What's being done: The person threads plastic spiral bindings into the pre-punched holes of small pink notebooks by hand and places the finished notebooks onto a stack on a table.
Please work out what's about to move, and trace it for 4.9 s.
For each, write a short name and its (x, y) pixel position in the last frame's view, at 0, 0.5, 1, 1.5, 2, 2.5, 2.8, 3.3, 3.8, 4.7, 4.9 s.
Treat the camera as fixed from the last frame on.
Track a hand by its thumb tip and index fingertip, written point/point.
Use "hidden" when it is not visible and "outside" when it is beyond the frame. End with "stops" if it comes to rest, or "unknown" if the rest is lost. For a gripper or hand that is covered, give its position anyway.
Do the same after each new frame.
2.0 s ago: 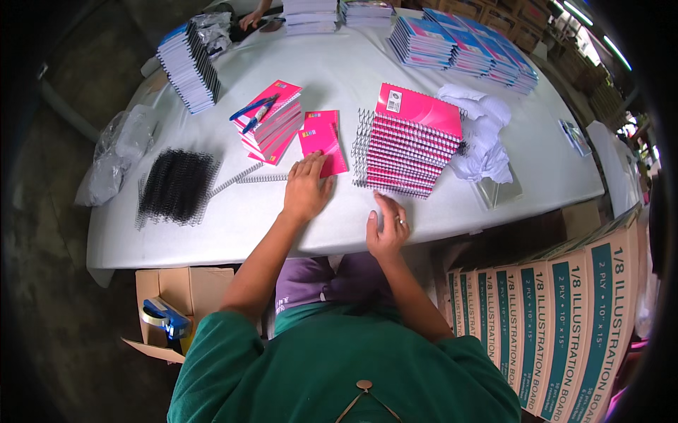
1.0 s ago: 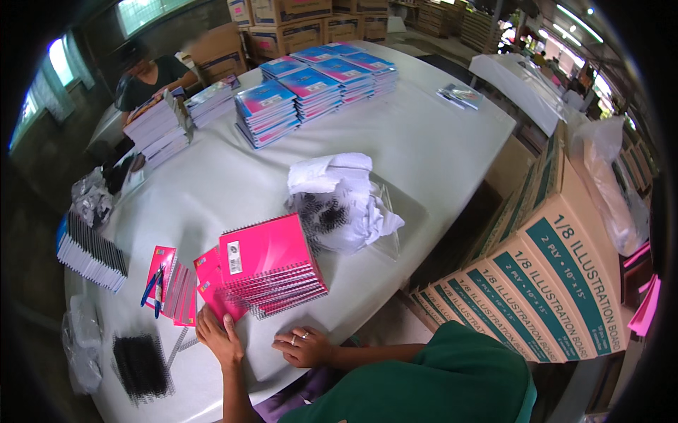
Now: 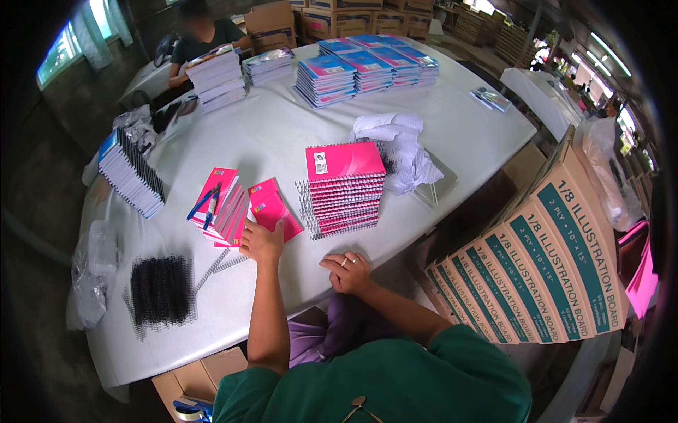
small pink notebook: (276, 219) (271, 215) (265, 226) (309, 283) (313, 256) (307, 261) (301, 266) (306, 276) (305, 291) (311, 292) (302, 286)
black spiral binding coil: (230, 263) (230, 263) (230, 263) (230, 263) (256, 272) (251, 272) (246, 270) (250, 273) (245, 274) (259, 275) (273, 279)
left hand: (281, 227)/(242, 220) (279, 221)/(247, 223) (261, 232)/(258, 235) (289, 298)/(284, 275) (268, 262)/(269, 268) (262, 254)/(265, 271) (268, 262)/(263, 258) (314, 323)/(295, 285) (314, 313)/(273, 281) (337, 313)/(308, 273) (327, 296)/(276, 259)
right hand: (334, 269)/(325, 263) (329, 268)/(322, 264) (319, 267)/(310, 257) (314, 281)/(302, 275) (321, 257)/(313, 248) (316, 262)/(305, 253) (310, 267)/(299, 258) (314, 275)/(304, 264) (316, 290)/(300, 283) (305, 302)/(293, 281) (299, 296)/(293, 259)

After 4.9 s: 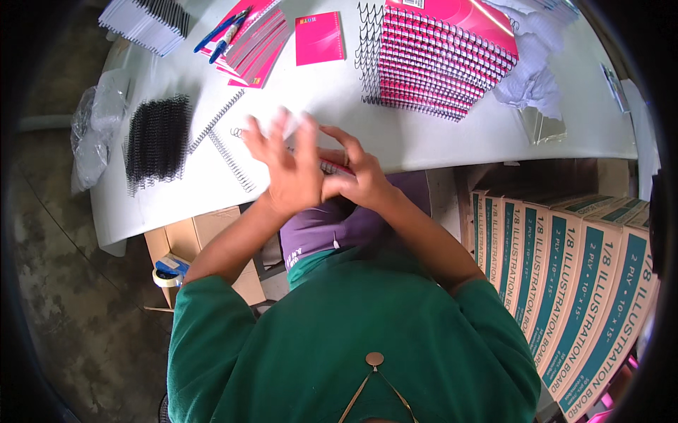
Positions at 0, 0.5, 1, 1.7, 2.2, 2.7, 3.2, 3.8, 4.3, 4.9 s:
small pink notebook: (326, 167) (311, 164) (315, 142) (310, 139) (314, 167) (336, 132) (317, 140) (317, 154) (319, 147) (317, 145)
black spiral binding coil: (281, 150) (251, 166) (290, 137) (296, 122) (275, 146) (279, 115) (270, 124) (285, 132) (302, 144) (296, 137)
left hand: (357, 191)/(296, 119) (336, 185)/(320, 124) (298, 51)/(293, 50) (355, 217)/(335, 149) (330, 136)/(303, 89) (358, 103)/(327, 109) (350, 109)/(271, 44) (346, 189)/(305, 121) (319, 154)/(309, 135) (317, 139)/(308, 124)
right hand: (319, 178)/(326, 125) (313, 176)/(307, 156) (319, 149)/(311, 135) (327, 155)/(312, 126) (316, 165)/(302, 149) (329, 134)/(331, 118) (337, 148)/(324, 127) (343, 155)/(327, 134) (343, 143)/(341, 126) (348, 137)/(348, 124)

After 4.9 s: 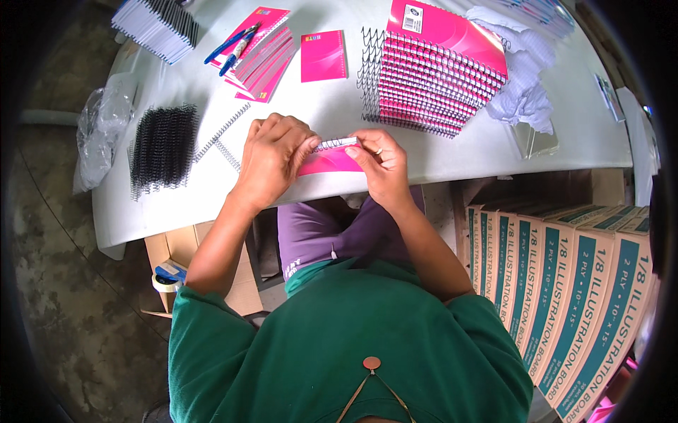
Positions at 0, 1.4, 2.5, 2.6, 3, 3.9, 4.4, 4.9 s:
small pink notebook: (321, 157) (323, 156) (327, 158) (329, 157) (322, 162) (471, 31) (447, 27) (447, 27)
small pink notebook: (323, 56) (323, 56) (323, 56) (323, 56) (323, 56) (323, 56) (323, 56) (353, 185)
black spiral binding coil: (307, 147) (297, 140) (286, 146) (287, 145) (315, 152) (460, 11) (450, 9) (450, 9)
left hand: (321, 151)/(313, 136) (325, 142)/(326, 130) (339, 162)/(337, 122) (336, 165)/(337, 129) (332, 164)/(335, 144) (448, 32)/(432, 3) (322, 30)/(317, 17) (347, 182)/(332, 140)
right hand: (350, 150)/(350, 138) (344, 150)/(339, 141) (335, 164)/(330, 148) (336, 163)/(331, 148) (342, 159)/(340, 149) (516, 61)/(510, 46) (513, 119)/(524, 96) (361, 204)/(350, 205)

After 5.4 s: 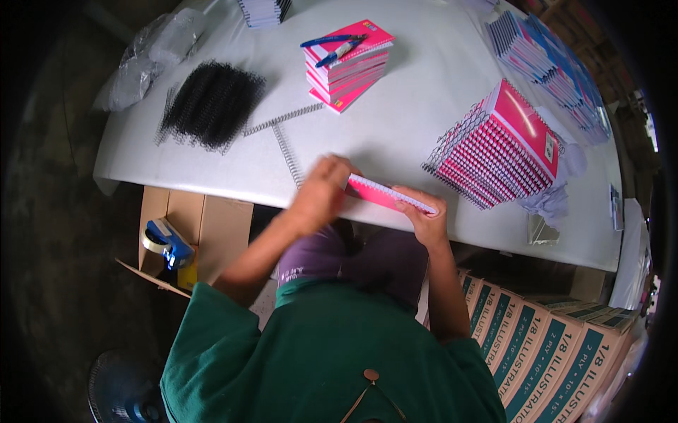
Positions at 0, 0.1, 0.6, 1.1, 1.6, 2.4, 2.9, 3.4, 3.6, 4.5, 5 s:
small pink notebook: (387, 197) (398, 194) (397, 174) (395, 174) (373, 177) (372, 209) (377, 216) (376, 216) (363, 211) (413, 198) (582, 147)
black spiral binding coil: (283, 118) (283, 118) (325, 145) (326, 138) (315, 149) (323, 152) (334, 168) (338, 165) (340, 183) (393, 175) (574, 123)
left hand: (329, 188)/(350, 171) (292, 173)/(320, 157) (339, 147)/(337, 139) (347, 144)/(348, 141) (343, 148)/(345, 137) (351, 223)/(338, 158) (355, 253)/(352, 192) (369, 256)/(376, 205) (368, 250)/(375, 198) (418, 201)/(432, 196) (532, 118)/(548, 90)
right hand: (398, 202)/(396, 188) (405, 201)/(403, 186) (407, 183)/(405, 168) (403, 186)/(401, 171) (385, 190)/(382, 170) (383, 216)/(382, 199) (385, 218)/(383, 202) (372, 215)/(378, 196) (366, 222)/(373, 199) (401, 197)/(424, 172) (575, 176)/(593, 162)

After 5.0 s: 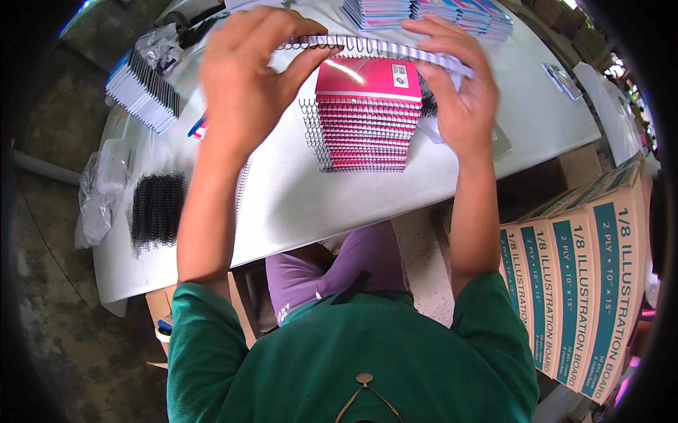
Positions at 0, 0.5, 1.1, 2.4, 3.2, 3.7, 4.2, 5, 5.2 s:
small pink notebook: (381, 51) (368, 80) stops
small pink notebook: (199, 127) (199, 127) (199, 127) (260, 127) (268, 128) (284, 128) (235, 143) (278, 206) (271, 206)
stack of unbound pink notebooks: (203, 135) (203, 135) (203, 135) (268, 141) (284, 143) (293, 144) (259, 153) stops
blue-handled pliers: (197, 127) (197, 127) (225, 114) (200, 149) stops
black spiral binding coil: (344, 44) (367, 100) (360, 106) stops
black spiral binding coil: (243, 188) (243, 188) (243, 188) (243, 188) (243, 188) (243, 188) (243, 188) (243, 188) (192, 185)
left hand: (326, 75)/(314, 43) (305, 76)/(310, 100) (239, 124)/(222, 108) (268, 127)/(266, 133) (284, 136)/(269, 105) (292, 114)/(299, 117) (265, 169)/(240, 133) (228, 191)/(227, 176) (216, 172)/(213, 168)
right hand: (410, 78)/(409, 50) (415, 100)/(413, 85) (405, 189)/(417, 167) (266, 249)/(253, 232) (279, 219)/(284, 196) (308, 164)/(306, 177) (296, 157)/(291, 179) (303, 208)/(295, 196) (300, 202)/(290, 190)

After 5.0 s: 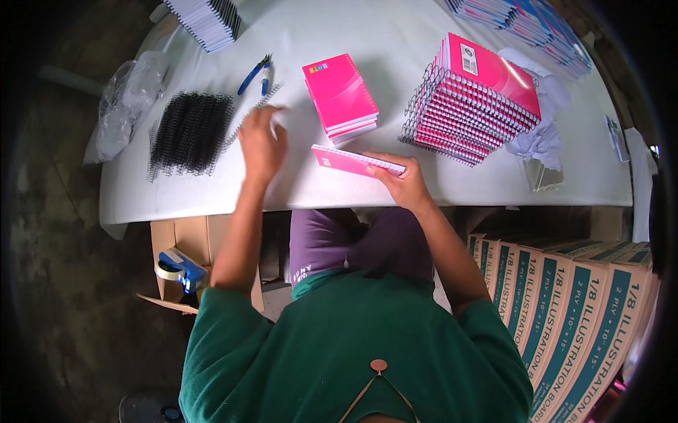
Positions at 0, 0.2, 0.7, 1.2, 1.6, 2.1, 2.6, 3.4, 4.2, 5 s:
small pink notebook: (358, 163) (356, 161) (359, 159) (358, 163) (355, 165) (347, 176) (341, 196) (337, 196) (331, 196) (324, 180)
black spiral binding coil: (260, 104) (258, 110) (289, 159) (292, 157) (288, 169) (255, 175) (287, 177) (294, 201) (288, 196) (343, 174)
left hand: (278, 129)/(282, 112) (269, 106)/(266, 100) (300, 145)/(297, 170) (307, 157)/(307, 149) (310, 162)/(317, 141) (328, 172)/(309, 122) (337, 233)/(308, 177) (319, 149)/(293, 112) (332, 220)/(295, 159) (366, 216)/(360, 175)
right hand: (366, 171)/(359, 155) (366, 163)/(358, 148) (369, 164)/(361, 149) (366, 171)/(357, 157) (363, 171)/(355, 157) (355, 182)/(346, 163) (349, 192)/(332, 176) (337, 198)/(328, 182) (329, 196)/(318, 181) (336, 187)/(346, 145)

